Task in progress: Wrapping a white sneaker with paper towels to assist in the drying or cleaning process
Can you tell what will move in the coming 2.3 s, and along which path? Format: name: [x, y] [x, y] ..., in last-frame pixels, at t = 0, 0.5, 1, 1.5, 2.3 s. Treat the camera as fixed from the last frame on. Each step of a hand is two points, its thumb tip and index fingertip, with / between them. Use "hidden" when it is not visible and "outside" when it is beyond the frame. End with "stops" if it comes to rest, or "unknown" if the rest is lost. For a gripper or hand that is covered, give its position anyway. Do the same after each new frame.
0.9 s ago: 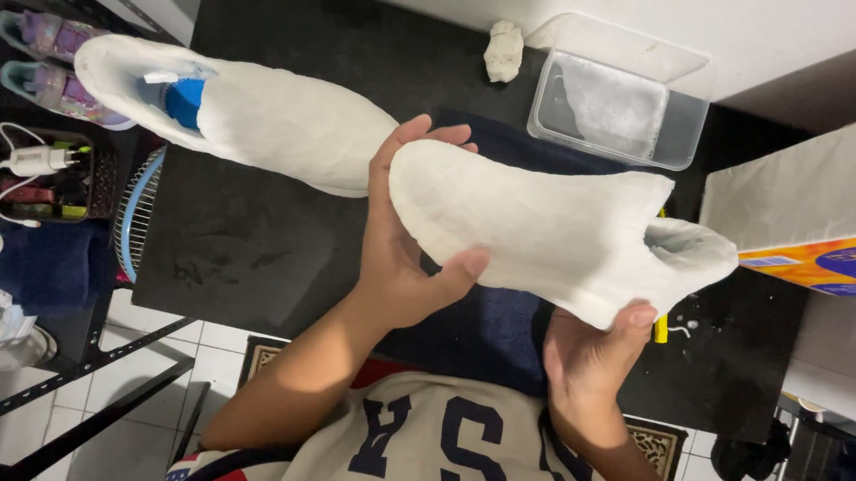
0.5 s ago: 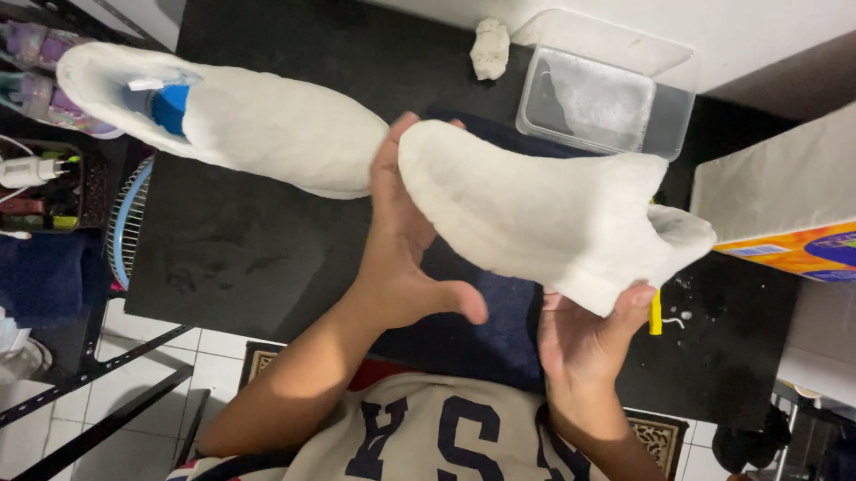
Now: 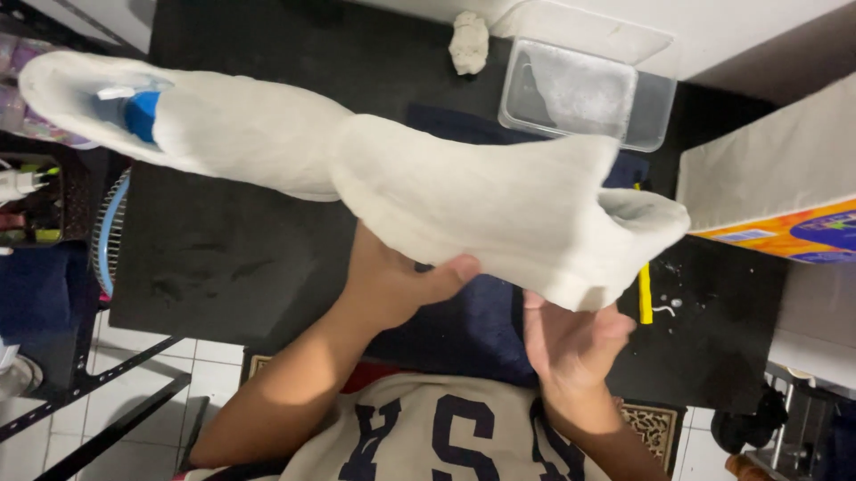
white sneaker wrapped in paper towels: [506, 211] [495, 205] [486, 199] [485, 208] [484, 229]
left hand: [475, 269]/[436, 166] [471, 253]/[418, 159] [459, 237]/[409, 146] [467, 269]/[423, 180] [482, 302]/[462, 216]
right hand: [622, 306]/[600, 218] [576, 306]/[597, 223] [651, 292]/[614, 200] [642, 287]/[613, 198] [580, 276]/[636, 221]

